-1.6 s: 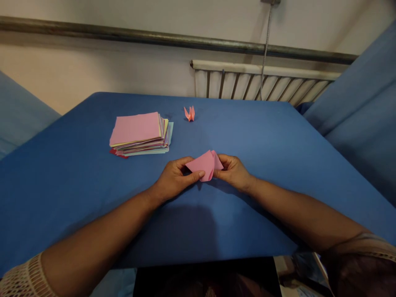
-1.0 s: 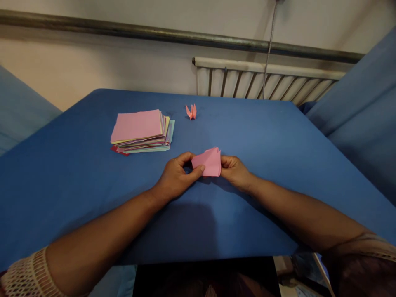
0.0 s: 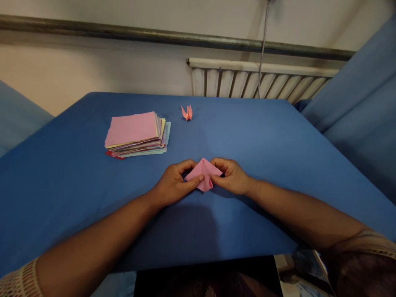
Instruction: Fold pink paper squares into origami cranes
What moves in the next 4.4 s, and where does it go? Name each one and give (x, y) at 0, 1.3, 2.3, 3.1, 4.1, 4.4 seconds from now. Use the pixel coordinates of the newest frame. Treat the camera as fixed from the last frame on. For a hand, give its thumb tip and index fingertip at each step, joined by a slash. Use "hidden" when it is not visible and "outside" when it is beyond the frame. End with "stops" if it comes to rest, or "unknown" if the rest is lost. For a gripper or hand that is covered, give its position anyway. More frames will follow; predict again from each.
partly folded pink paper square: (204, 173) (203, 179) (208, 164) (213, 165) (210, 167) (210, 167)
left hand: (204, 178)/(202, 177) (205, 179)/(199, 181) (206, 173)/(203, 169) (196, 172)/(200, 171) (202, 165)/(196, 167) (201, 164)/(198, 164)
right hand: (206, 178)/(210, 177) (205, 178)/(201, 182) (209, 169)/(207, 166) (210, 173)/(211, 165) (211, 167)/(214, 151) (211, 165)/(215, 169)

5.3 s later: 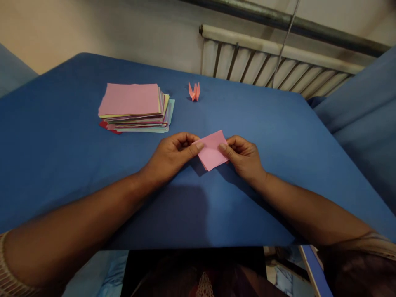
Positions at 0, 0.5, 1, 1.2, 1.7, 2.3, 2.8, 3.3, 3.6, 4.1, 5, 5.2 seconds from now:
partly folded pink paper square: (213, 150) (204, 140) (207, 139) (209, 143) (208, 143) (209, 144) (209, 149) (207, 154) (210, 148) (204, 147) (205, 139) (206, 139)
left hand: (206, 145)/(201, 151) (200, 138)/(193, 143) (200, 141)/(196, 143) (203, 146)/(198, 147) (205, 148)/(199, 149) (203, 149)/(197, 145) (203, 144)/(197, 148) (204, 147)/(199, 153) (204, 148)/(207, 137) (196, 154)/(204, 147) (203, 153)/(203, 142) (200, 148)/(204, 139)
right hand: (219, 146)/(224, 153) (216, 152)/(215, 151) (219, 144)/(219, 151) (218, 144)/(221, 152) (220, 146)/(222, 153) (219, 147)/(218, 150) (216, 148)/(219, 155) (214, 146)/(216, 157) (218, 141)/(219, 153) (218, 149)/(216, 136) (217, 152)/(217, 143) (216, 153)/(217, 143)

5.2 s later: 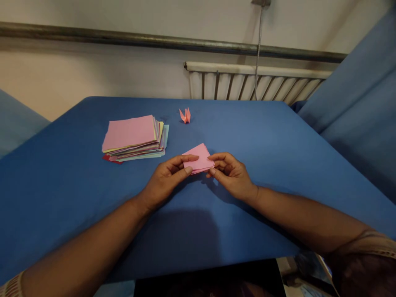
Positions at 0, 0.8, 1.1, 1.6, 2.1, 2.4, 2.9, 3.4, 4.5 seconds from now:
left hand: (194, 169)/(198, 159) (195, 169)/(198, 161) (192, 166)/(198, 161) (196, 168)/(200, 161) (194, 165)/(197, 159) (193, 165)/(198, 159) (197, 168)/(199, 159) (200, 176)/(200, 158) (200, 177)/(201, 163)

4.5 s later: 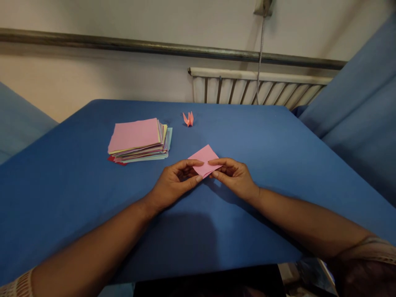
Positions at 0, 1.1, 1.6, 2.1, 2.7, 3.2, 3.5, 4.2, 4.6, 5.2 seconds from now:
left hand: (203, 180)/(204, 166) (202, 175)/(200, 174) (198, 173)/(197, 172) (200, 164)/(197, 164) (195, 160)/(193, 160) (197, 162)/(195, 163) (198, 163)/(196, 164) (198, 164)/(194, 166) stops
right hand: (211, 176)/(210, 165) (208, 179)/(210, 170) (209, 177)/(212, 169) (210, 167)/(211, 166) (212, 165)/(216, 162) (205, 170)/(210, 166) (207, 169)/(211, 169) stops

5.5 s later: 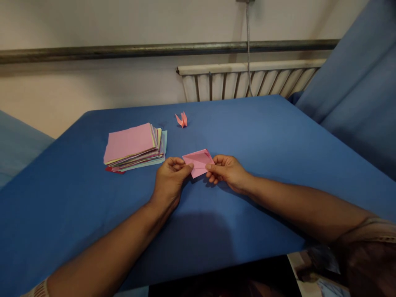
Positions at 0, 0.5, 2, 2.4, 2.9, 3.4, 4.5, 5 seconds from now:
partly folded pink paper square: (199, 163) (198, 166) (204, 186) (207, 172) (208, 170) (198, 165) stops
left hand: (196, 164)/(185, 164) (197, 164)/(197, 167) (204, 183)/(203, 175) (200, 177)/(198, 164) (203, 178)/(209, 171) (197, 173)/(202, 167) (206, 184)/(207, 169) (201, 179)/(199, 174)
right hand: (204, 167)/(210, 169) (204, 169)/(210, 171) (199, 179)/(206, 178) (208, 164)/(216, 169) (210, 161)/(214, 166) (208, 176)/(205, 168) (205, 176)/(205, 173) (207, 173)/(211, 169)

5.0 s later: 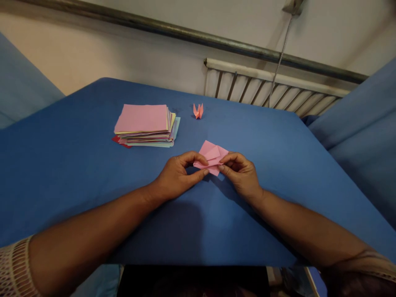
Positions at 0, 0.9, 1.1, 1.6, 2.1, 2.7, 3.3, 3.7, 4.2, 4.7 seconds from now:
partly folded pink paper square: (211, 158) (211, 161) (210, 162) (210, 163) (213, 162) (213, 162) (208, 167) stops

